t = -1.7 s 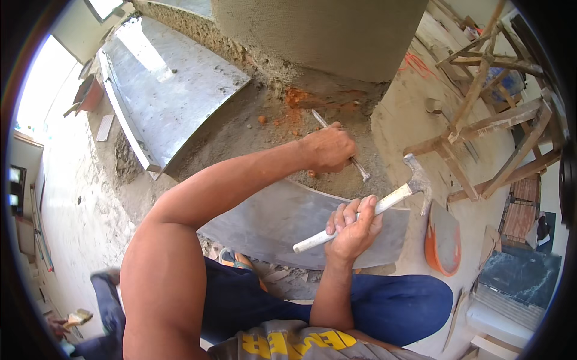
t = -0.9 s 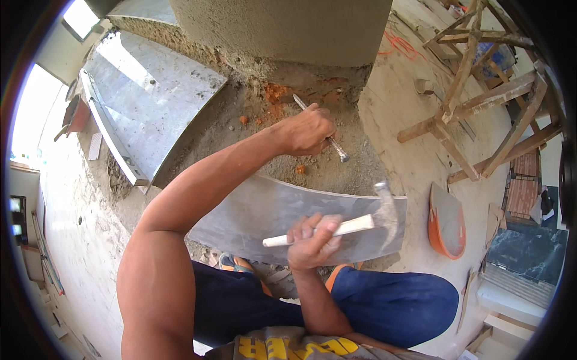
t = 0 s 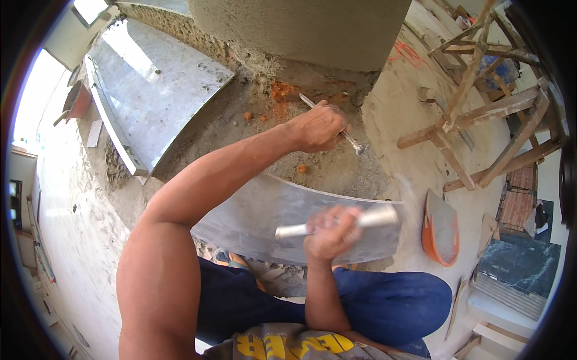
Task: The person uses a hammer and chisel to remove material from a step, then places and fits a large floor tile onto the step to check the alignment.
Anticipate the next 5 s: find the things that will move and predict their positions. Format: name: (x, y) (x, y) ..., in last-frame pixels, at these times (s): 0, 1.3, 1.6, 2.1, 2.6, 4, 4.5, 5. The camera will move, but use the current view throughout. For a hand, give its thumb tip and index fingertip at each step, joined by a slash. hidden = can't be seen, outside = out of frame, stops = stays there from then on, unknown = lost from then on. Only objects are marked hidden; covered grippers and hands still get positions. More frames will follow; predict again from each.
claw hammer with white handle: (356, 221) (364, 199) (367, 199) (358, 191) (358, 190) (336, 178) (330, 184) (337, 187)
steel chisel: (330, 123) (331, 118) (333, 118) (330, 116) (333, 114) (313, 106) (317, 108) (321, 108)
left hand: (340, 136)/(334, 133) (337, 128)/(339, 126) (336, 128)/(338, 127) (334, 122)/(337, 124) (338, 122)/(339, 122) (328, 109)/(318, 113) (327, 122)/(331, 115) (337, 129)/(336, 128)
right hand: (360, 206)/(342, 219) (366, 188)/(352, 205) (368, 188)/(355, 204) (357, 181)/(346, 199) (355, 179)/(346, 199) (329, 174)/(315, 186) (324, 175)/(314, 193) (326, 177)/(325, 197)

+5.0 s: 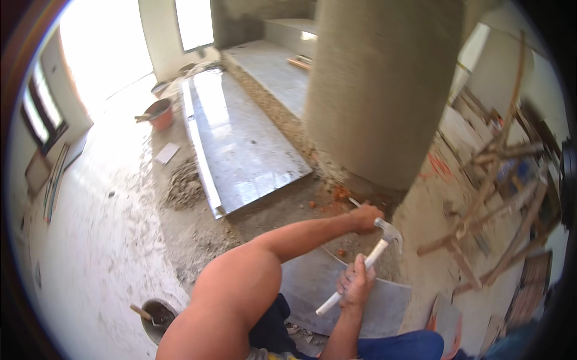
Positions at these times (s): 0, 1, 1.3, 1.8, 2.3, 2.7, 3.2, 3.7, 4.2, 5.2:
claw hammer with white handle: (367, 263) (271, 118) (290, 115) (409, 230) (394, 263) (400, 270) (395, 262) (415, 268) (388, 275) (378, 278)
steel chisel: (365, 211) (374, 218) (376, 218) (379, 217) (372, 214) (374, 211) (373, 211) (365, 217) (369, 224) (373, 219)
left hand: (373, 228)/(372, 227) (375, 225)/(374, 224) (375, 225)/(374, 222) (384, 225)/(382, 221) (379, 219)/(378, 217) (383, 215)/(381, 213) (381, 214)/(378, 215) (371, 228)/(368, 225) (374, 234)/(371, 233) (378, 226)/(373, 226)
right hand: (362, 255)/(357, 268) (276, 112)/(272, 111) (272, 106)/(273, 110) (412, 230)/(393, 239) (401, 257)/(384, 264) (405, 259)/(389, 266) (402, 254)/(388, 265) (423, 260)/(406, 269) (391, 269)/(376, 276) (383, 268)/(369, 277)

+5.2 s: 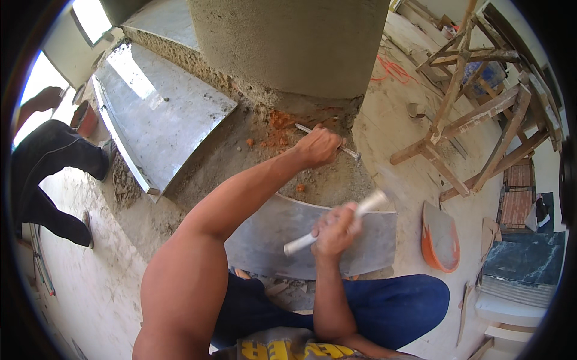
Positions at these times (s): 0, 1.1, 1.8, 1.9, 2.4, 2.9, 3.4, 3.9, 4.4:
claw hammer with white handle: (352, 214) (358, 208) (360, 200) (368, 205) (362, 205) (356, 211) (323, 208) (323, 207) (337, 211)
steel chisel: (328, 140) (329, 138) (326, 138) (326, 137) (319, 144) (312, 143) (309, 141) (311, 137) (308, 134)
left hand: (336, 147)/(330, 148) (339, 144)/(338, 141) (335, 143)/(332, 142) (335, 141)/(334, 136) (326, 154)/(326, 151) (327, 151)/(312, 152) (327, 148)/(315, 151) (327, 144)/(318, 145) (322, 140)/(310, 146)
right hand: (354, 202)/(340, 216) (357, 191)/(349, 204) (365, 188)/(356, 204) (365, 190)/(353, 204) (367, 193)/(353, 209) (355, 202)/(339, 216) (312, 205)/(308, 222) (322, 200)/(314, 216) (329, 201)/(319, 216)

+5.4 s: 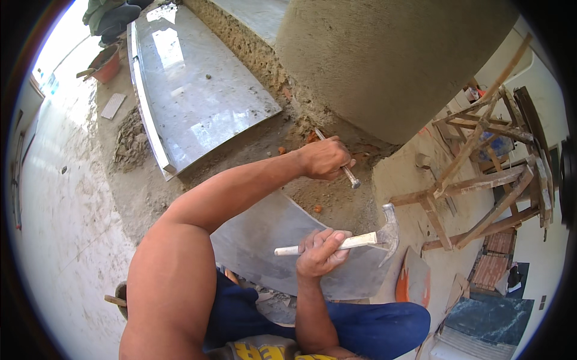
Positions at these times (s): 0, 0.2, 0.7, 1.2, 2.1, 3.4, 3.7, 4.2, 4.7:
claw hammer with white handle: (346, 243) (346, 237) (346, 231) (360, 222) (133, 241) (302, 129) (305, 135) (304, 116) (315, 140)
steel chisel: (336, 157) (336, 156) (334, 153) (299, 147) (121, 228) (240, 205) (243, 204) (237, 202) (237, 201)
left hand: (349, 168)/(339, 167) (345, 167)/(339, 165) (342, 163)/(340, 162) (316, 168)/(297, 166) (94, 215)/(109, 218) (257, 206)/(246, 204) (259, 205)/(248, 205) (253, 202)/(242, 205) (254, 200)/(243, 204)
right hand: (334, 226)/(321, 238) (342, 226)/(328, 239) (340, 220)/(328, 237) (351, 235)/(330, 243) (280, 136)/(287, 139) (313, 141)/(324, 145) (313, 143)/(325, 145) (310, 137)/(318, 139) (320, 147)/(329, 151)

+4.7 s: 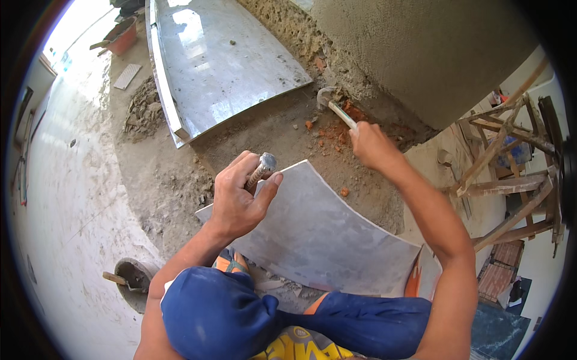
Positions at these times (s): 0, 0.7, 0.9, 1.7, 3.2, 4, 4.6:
claw hammer with white handle: (345, 117) (345, 116) (336, 100) (341, 92) (348, 115) (352, 163) (353, 168)
steel chisel: (257, 175) (258, 175) (253, 179) (254, 176) (260, 174) (150, 185) (178, 189)
left hand: (277, 175)/(264, 178) (276, 175)/(264, 179) (272, 178)/(259, 182) (273, 175)/(259, 180) (276, 175)/(263, 179) (156, 184)/(161, 191) (183, 187)/(179, 186)
right hand: (351, 125)/(360, 130) (353, 127)/(360, 132) (349, 120)/(356, 125) (344, 114)/(352, 118) (357, 132)/(365, 136) (366, 178)/(370, 171) (376, 199)/(376, 180)

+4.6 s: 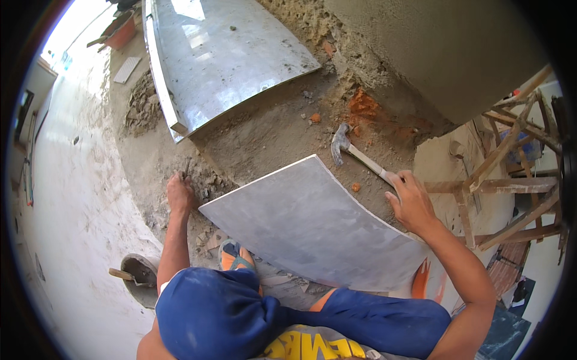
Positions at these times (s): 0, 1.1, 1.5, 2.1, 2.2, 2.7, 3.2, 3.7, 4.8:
claw hammer with white handle: (367, 161) (393, 182) stops
steel chisel: (184, 180) (186, 195) stops
left hand: (188, 179)/(184, 177) (311, 136)/(326, 128) (351, 148)/(369, 136) (300, 140)/(319, 131) (294, 142)/(299, 136) (317, 132)/(302, 124) (295, 142)/(313, 126) (336, 65)/(333, 75) (291, 93)/(291, 103)
right hand: (390, 195)/(390, 175) (400, 192)/(409, 188) (396, 197)/(404, 196) (395, 198)/(401, 192) (395, 197)/(403, 192) (395, 197)/(405, 196) stops

